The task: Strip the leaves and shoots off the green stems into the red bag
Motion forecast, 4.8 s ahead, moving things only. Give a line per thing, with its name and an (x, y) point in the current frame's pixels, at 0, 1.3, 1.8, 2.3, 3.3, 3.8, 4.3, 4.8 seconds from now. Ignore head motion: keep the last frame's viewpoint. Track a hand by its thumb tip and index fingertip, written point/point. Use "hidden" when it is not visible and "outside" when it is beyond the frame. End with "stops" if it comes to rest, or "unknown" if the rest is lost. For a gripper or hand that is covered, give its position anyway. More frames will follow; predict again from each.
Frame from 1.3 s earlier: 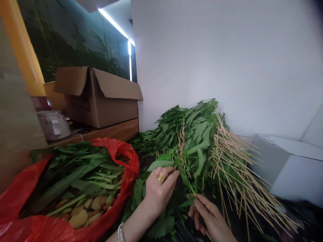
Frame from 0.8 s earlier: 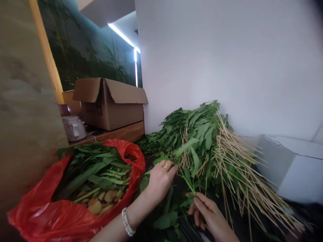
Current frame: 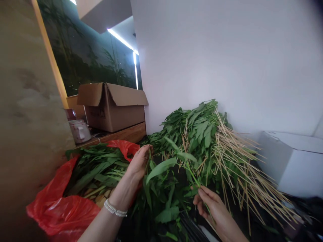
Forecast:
leafy green stem: (191, 172) (187, 177) (189, 173) (191, 169) (185, 182) (187, 180) (187, 178) (187, 183)

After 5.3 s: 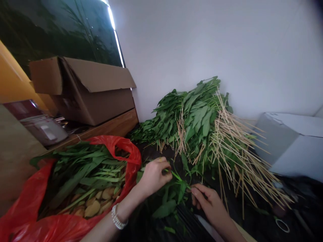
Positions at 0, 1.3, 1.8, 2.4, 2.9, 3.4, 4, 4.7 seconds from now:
leafy green stem: (181, 181) (184, 183) (192, 173) (188, 175) (188, 179) (191, 174) (184, 180) (185, 189)
handful of loose leaves and shoots: (150, 186) (150, 186) (150, 186) hidden hidden (153, 188) (153, 181) (152, 173)
left hand: (166, 168)/(168, 170) (173, 182)/(172, 181) (150, 145)/(152, 151) (181, 171)/(182, 170) (179, 182)/(176, 180) (161, 149)/(160, 155) (179, 172)/(181, 172) (182, 193)/(179, 190)
right hand: (192, 187)/(189, 196) (194, 188)/(190, 184) (200, 181)/(202, 197) (197, 182)/(195, 195) (196, 184)/(191, 189) (200, 183)/(196, 194) (194, 191)/(191, 183) (192, 192)/(188, 186)

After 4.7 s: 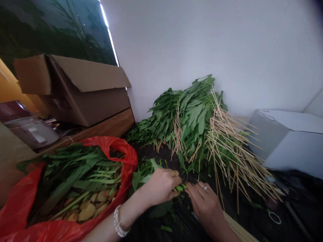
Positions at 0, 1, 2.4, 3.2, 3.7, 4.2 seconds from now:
leafy green stem: (181, 188) (188, 182) (186, 185) (194, 175) (207, 171) (205, 170)
handful of loose leaves and shoots: (149, 173) (139, 180) (148, 157) stops
left hand: (179, 192)/(175, 189) (145, 145)/(148, 145) (142, 162)/(148, 149) (159, 178)/(160, 178) (169, 164)/(170, 161) (179, 164)/(181, 163)
right hand: (188, 191)/(184, 185) (196, 190)/(195, 184) (193, 193)/(191, 186) (202, 185)/(201, 179) (215, 182)/(212, 174) (212, 181)/(209, 174)

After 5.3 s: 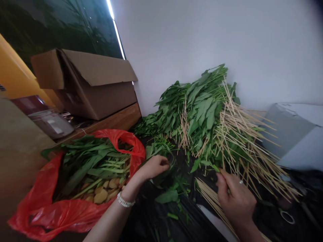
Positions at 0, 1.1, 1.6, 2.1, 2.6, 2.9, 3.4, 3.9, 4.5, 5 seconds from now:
leafy green stem: (209, 165) (189, 171) (194, 176) (190, 172) hidden hidden hidden hidden hidden hidden
left hand: (169, 168)/(169, 169) (171, 177)/(173, 173) (175, 185)/(174, 163) (178, 156)/(179, 161) (171, 154)/(173, 154) (174, 173)/(175, 173) (182, 169)/(182, 170) (182, 161)/(182, 161) (191, 213)/(190, 177) (164, 162)/(168, 156)
right hand: (219, 176)/(217, 170) (201, 180)/(197, 166) (202, 178)/(198, 175) (200, 181)/(195, 177) (208, 176)/(203, 172) (208, 176)/(203, 173) (206, 176)/(202, 173) (205, 176)/(202, 173) (208, 176)/(203, 172) (212, 173)/(208, 171)

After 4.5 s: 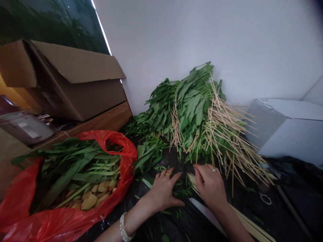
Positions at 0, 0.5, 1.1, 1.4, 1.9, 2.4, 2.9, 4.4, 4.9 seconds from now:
broad green leaf: hidden hidden hidden (154, 183) (146, 172) (155, 175) hidden hidden hidden
left hand: (183, 208)/(182, 173) (156, 161)/(160, 154) (159, 170)/(163, 167) (165, 158)/(164, 157) (154, 149)/(153, 145) (160, 158)/(160, 153) (180, 156)/(179, 150) unknown
right hand: (197, 170)/(193, 167) (201, 167)/(198, 166) (200, 169)/(196, 166) (203, 167)/(198, 165) (201, 168)/(197, 166) (201, 168)/(197, 165) (203, 166)/(200, 163) (197, 172)/(194, 169) (197, 172)/(194, 169)

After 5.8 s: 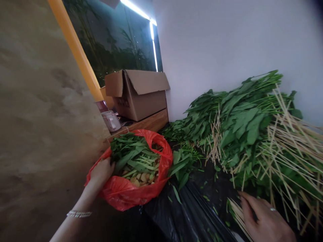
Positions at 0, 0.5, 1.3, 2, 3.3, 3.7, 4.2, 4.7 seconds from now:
bunch of leafy green stems: (124, 145) (121, 147) (142, 147) (135, 124) (205, 179) (205, 179) (206, 188) (219, 183)
left hand: (113, 161)/(112, 162) (116, 156)/(113, 155) (143, 152)/(139, 144) (134, 142)/(133, 137) unknown
right hand: (243, 205)/(237, 197) (240, 206)/(234, 197) (241, 206)/(234, 198) (241, 202)/(235, 195) (246, 199)/(239, 193) (254, 209)/(247, 207) (223, 215)/(217, 188) (249, 202)/(239, 180)

